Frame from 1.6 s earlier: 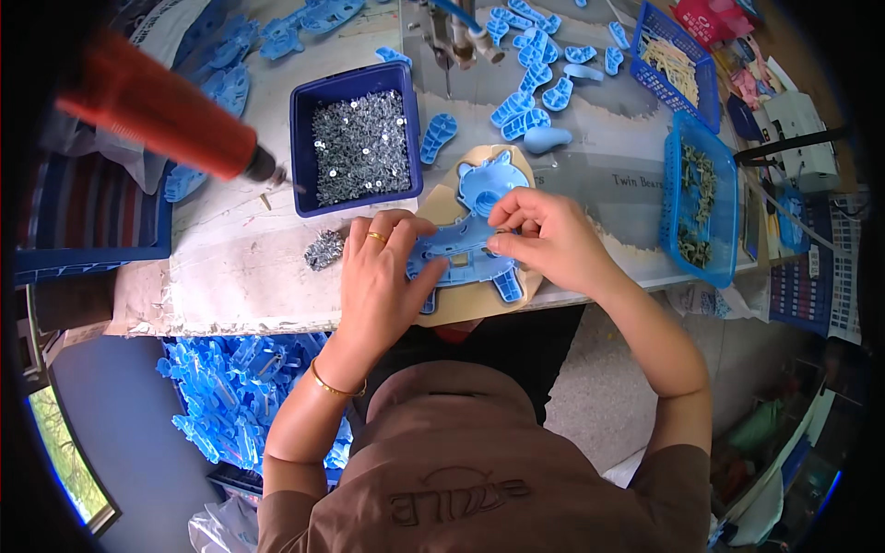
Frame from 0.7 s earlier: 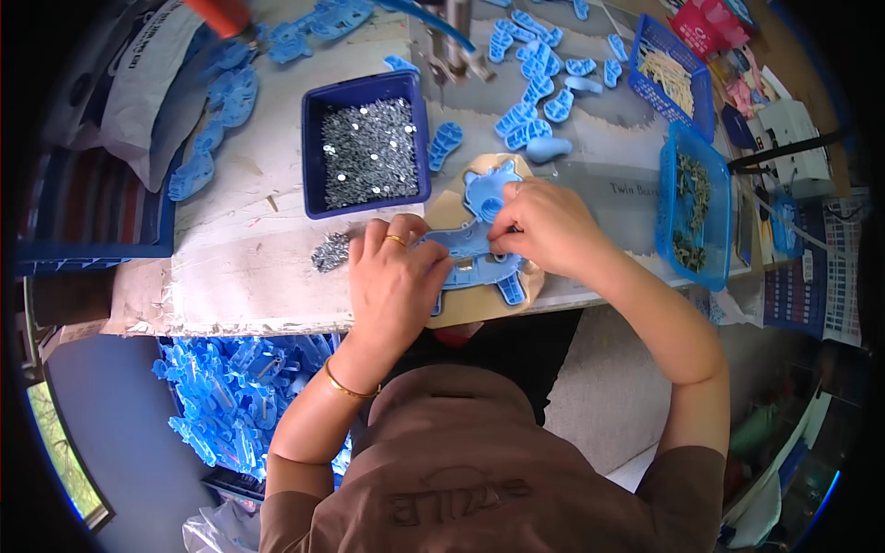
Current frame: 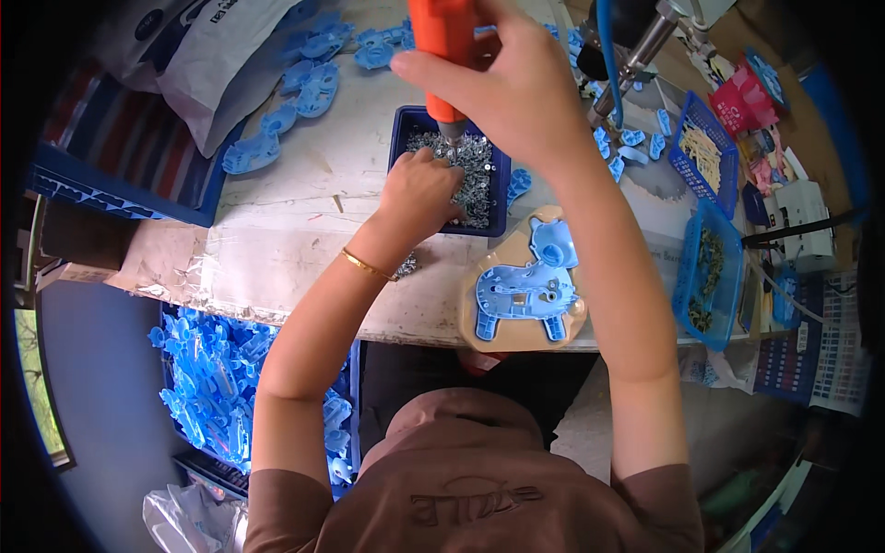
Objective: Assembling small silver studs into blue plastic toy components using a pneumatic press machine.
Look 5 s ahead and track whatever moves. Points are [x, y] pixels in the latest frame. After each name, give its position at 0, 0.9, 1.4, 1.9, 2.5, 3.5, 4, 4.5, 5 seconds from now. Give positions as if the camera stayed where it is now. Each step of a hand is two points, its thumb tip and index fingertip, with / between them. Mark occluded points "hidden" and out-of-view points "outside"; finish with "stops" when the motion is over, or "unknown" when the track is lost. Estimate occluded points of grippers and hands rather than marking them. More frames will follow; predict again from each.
orange electric screwdriver: [442, 48] [560, 115] [579, 131] [585, 136] [560, 178] [431, 61] stops
black pneumatic driver with blue hose: [629, 35] [629, 35] [629, 35] [629, 35] [629, 35] [629, 35] [677, 183] [675, 187] [667, 44]
blue cat-shaped toy shell: [530, 281] [530, 281] [530, 281] [530, 281] [519, 294] [550, 286] [537, 277] [537, 286] [318, 400]
left hand: [455, 204]/[449, 194] [496, 258]/[490, 247] [500, 264]/[492, 252] [501, 278]/[496, 260] [512, 306]/[500, 245] [507, 327]/[516, 289] [521, 321]/[531, 301] [518, 322]/[529, 303] [292, 415]/[291, 401]
right hand: [406, 63]/[427, 23] [491, 165]/[480, 135] [515, 177]/[493, 142] [523, 188]/[496, 146] [496, 234]/[490, 203] unknown

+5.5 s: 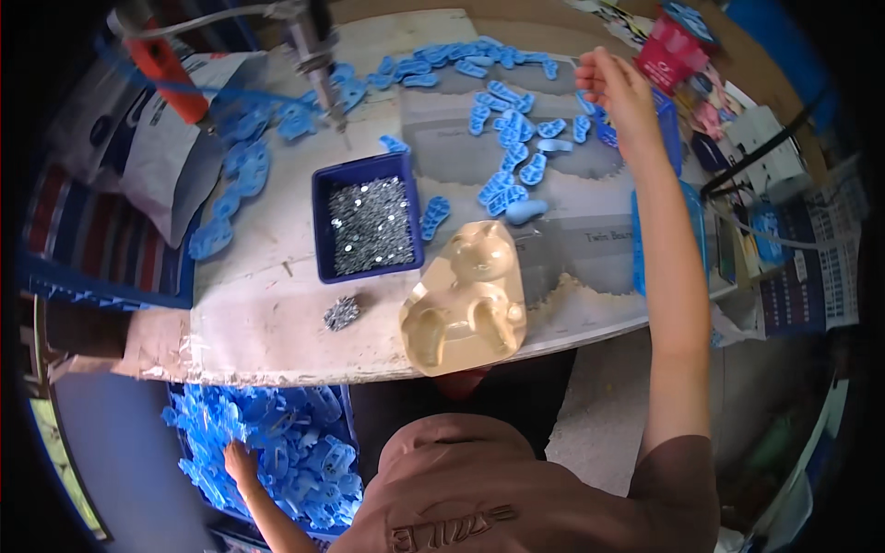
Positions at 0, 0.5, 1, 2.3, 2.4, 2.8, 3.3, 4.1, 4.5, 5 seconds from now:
blue cat-shaped toy shell: [214, 231] [214, 231] [214, 231] [214, 231] [214, 231] [214, 231] [217, 233] [463, 297] stops
blue toy leg piece: hidden [522, 120] [529, 305] [436, 330] [442, 335] [437, 329] [437, 349] stops
blue toy leg piece: hidden hidden [578, 120] [556, 144] [554, 194] [498, 328] [501, 338] stops
left hand: [252, 448]/[241, 443] [283, 417]/[274, 403] [504, 332]/[519, 279] [413, 356]/[433, 340] [420, 359]/[439, 342] [437, 366]/[441, 347] [225, 259]/[218, 247] [449, 357]/[456, 316] [436, 348]/[419, 292] [429, 348]/[422, 293]
right hand: [593, 57]/[577, 63] [530, 141]/[524, 130] [539, 326]/[547, 308] [563, 144]/[549, 136] [557, 202]/[539, 189] [490, 325]/[484, 309] [484, 315]/[479, 300] [487, 334]/[478, 316] [486, 342]/[459, 326] [481, 343]/[466, 328]

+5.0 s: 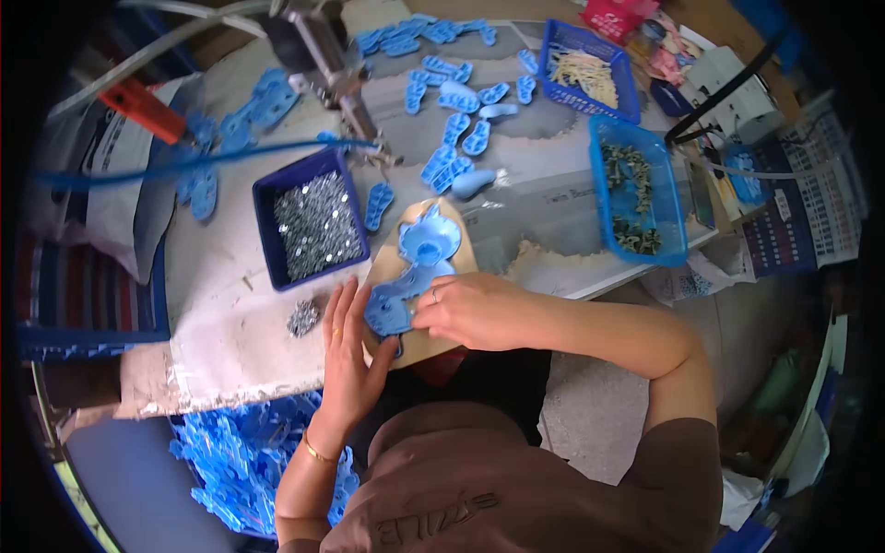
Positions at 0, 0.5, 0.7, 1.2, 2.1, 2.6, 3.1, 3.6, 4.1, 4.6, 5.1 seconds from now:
blue cat-shaped toy shell: [412, 283] [423, 283] [423, 287] [423, 278] [423, 278] [423, 278] [423, 278] [423, 278] [417, 288] [417, 288] [415, 307]
thin blue plastic lever: hidden hidden hidden [579, 68] [414, 291] [420, 298] [421, 305] [423, 314] [409, 295] stops
left hand: [388, 343]/[367, 289] [396, 355]/[396, 324] [398, 349]/[398, 321] [414, 322]/[416, 294] [405, 292]/[422, 291] [418, 302]/[420, 300] [432, 304]/[421, 302] [436, 318]/[429, 312] [401, 316]/[383, 284] [399, 314]/[386, 296] [383, 300]/[370, 286]
right hand: [437, 329]/[420, 317] [562, 88]/[557, 83] [560, 89]/[561, 87] [569, 71]/[567, 74] [636, 205]/[632, 200] [496, 244]/[487, 238] [436, 279]/[434, 283] [440, 306]/[435, 307] [442, 287]/[436, 277] [447, 294]/[439, 285] [247, 238]/[241, 179]

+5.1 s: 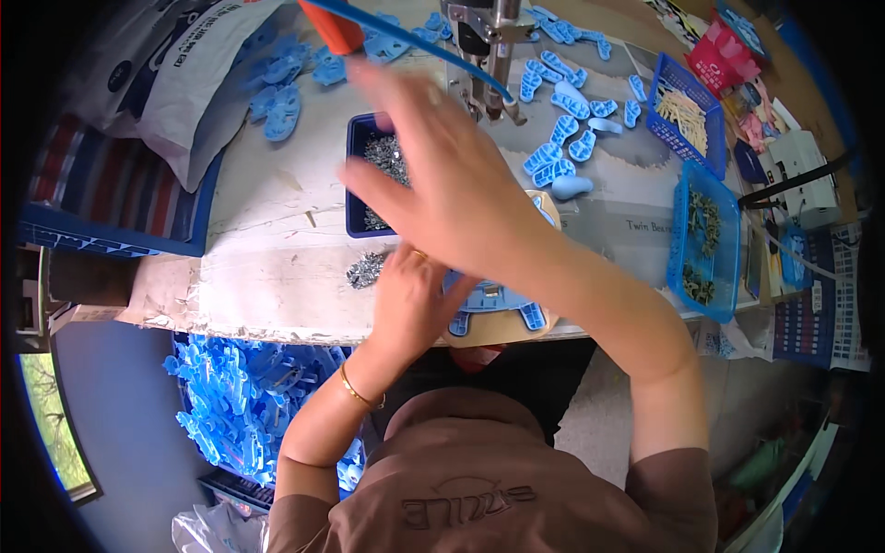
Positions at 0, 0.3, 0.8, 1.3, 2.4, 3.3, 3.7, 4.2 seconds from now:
orange electric screwdriver: [332, 24] [337, 60] [435, 57] [420, 87] [476, 166] [287, 105] stops
black pneumatic driver with blue hose: [484, 28] [484, 28] [484, 28] [484, 28] [484, 28] [484, 28] [606, 69] [629, 147]
blue cat-shaped toy shell: [495, 288] [500, 270] [500, 270] [500, 270] [487, 284] [504, 270] [512, 267] [504, 260]
left hand: [464, 271]/[456, 253] [394, 201]/[392, 190] [415, 200]/[398, 193] [447, 230]/[439, 215] [476, 301]/[455, 243] [463, 311]/[454, 275] [503, 313]/[509, 289] [507, 312]/[513, 295]
right hand: [358, 162]/[375, 97] [281, 35]/outside [375, 73]/[393, 57] [368, 145]/[371, 89] [431, 223]/[426, 191] [523, 111]/[525, 49] outside [593, 134]/[580, 41]

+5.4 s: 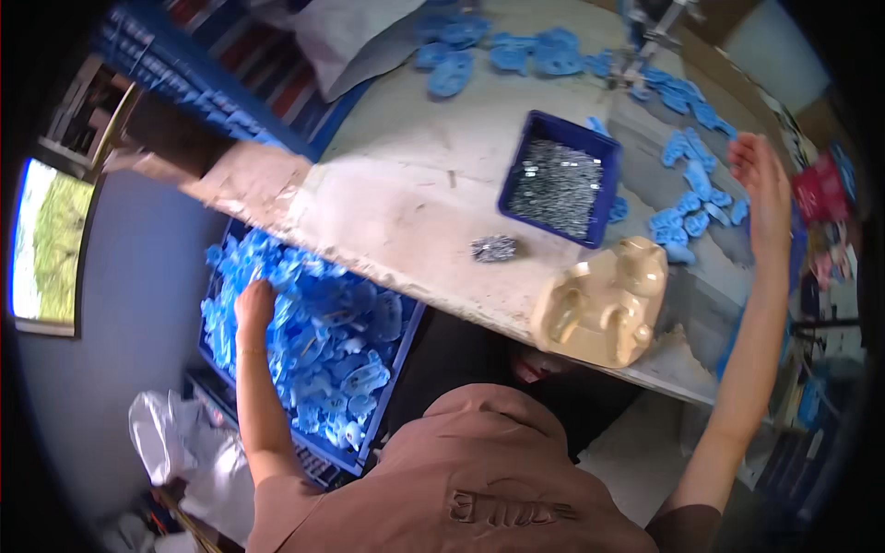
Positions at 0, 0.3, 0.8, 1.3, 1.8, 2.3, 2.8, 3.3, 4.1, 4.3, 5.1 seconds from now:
blue cat-shaped toy shell: [447, 69] [447, 69] [447, 69] [447, 69] [447, 69] [447, 69] [447, 69] [447, 69] [447, 69] [447, 69] [453, 92]
blue toy leg piece: hidden [711, 142] [701, 162] [678, 236] [561, 275] [554, 282] [547, 290] [538, 282] [559, 304] [562, 302] [568, 320]
blue toy leg piece: hidden hidden hidden hidden hidden hidden [646, 88] [662, 135] [684, 275] [626, 326] [621, 339]
blue toy leg piece: hidden hidden hidden hidden [629, 66] [629, 110] [641, 117] stops
blue toy leg piece: hidden hidden hidden hidden hidden [636, 128] [648, 148] stops
left hand: [273, 290]/[265, 292] [279, 310]/[263, 290] [362, 307]/[370, 278] [639, 300]/[687, 273] [568, 286]/[587, 256] [532, 297]/[541, 265] [554, 306]/[571, 275] [545, 302]/[554, 269] [539, 340]/[562, 318] [543, 334]/[564, 316] [441, 130]/[439, 116]
right hand: [759, 143]/[738, 136] [760, 161]/[749, 164] [705, 175]/[704, 155] [663, 269]/[650, 226] [620, 84]/[615, 70] [623, 134]/[616, 110] [664, 121]/[656, 104] [632, 98]/[637, 85] [684, 269]/[673, 256] [622, 324]/[622, 301] [634, 321]/[632, 311]

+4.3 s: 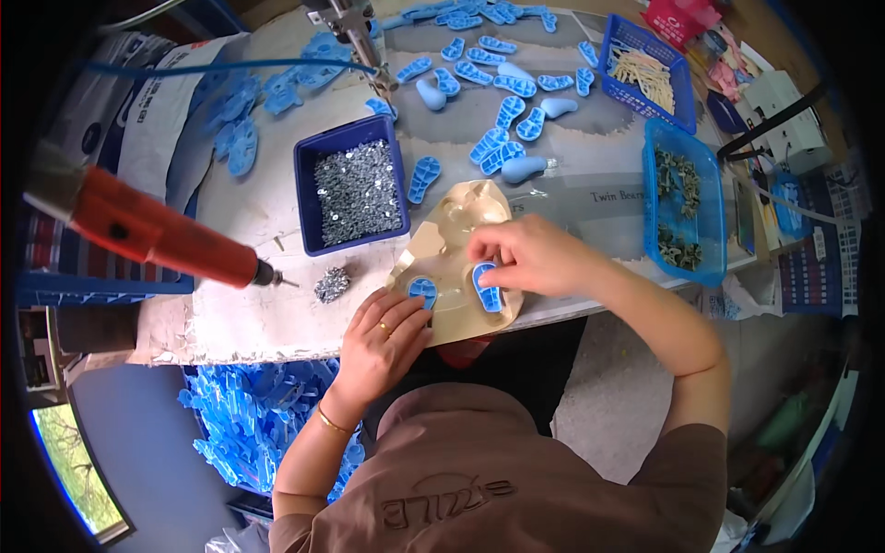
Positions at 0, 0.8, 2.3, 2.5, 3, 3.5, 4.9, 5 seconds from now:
blue cat-shaped toy shell: [236, 145] [251, 169] [467, 266] [477, 263] [483, 249] stops
blue toy leg piece: [420, 296] [436, 308] hidden hidden hidden hidden hidden hidden
blue toy leg piece: [487, 286] [492, 299] [495, 310] stops
thin blue plastic lever: hidden hidden hidden hidden hidden [563, 147] [499, 264] [488, 263]
left hand: [422, 334]/[427, 308] [263, 204]/[256, 194] [432, 318]/[431, 270] [439, 320]/[439, 274] [454, 321]/[461, 289] [498, 274]/[496, 221] [490, 247]/[494, 234] [488, 251]/[493, 236]
right hand: [487, 283]/[478, 261] [497, 274]/[492, 264] [593, 121]/[585, 114] [647, 92]/[644, 88] [615, 97]/[615, 92] [571, 144]/[563, 115] [670, 189]/[671, 184] [632, 198]/[632, 191]

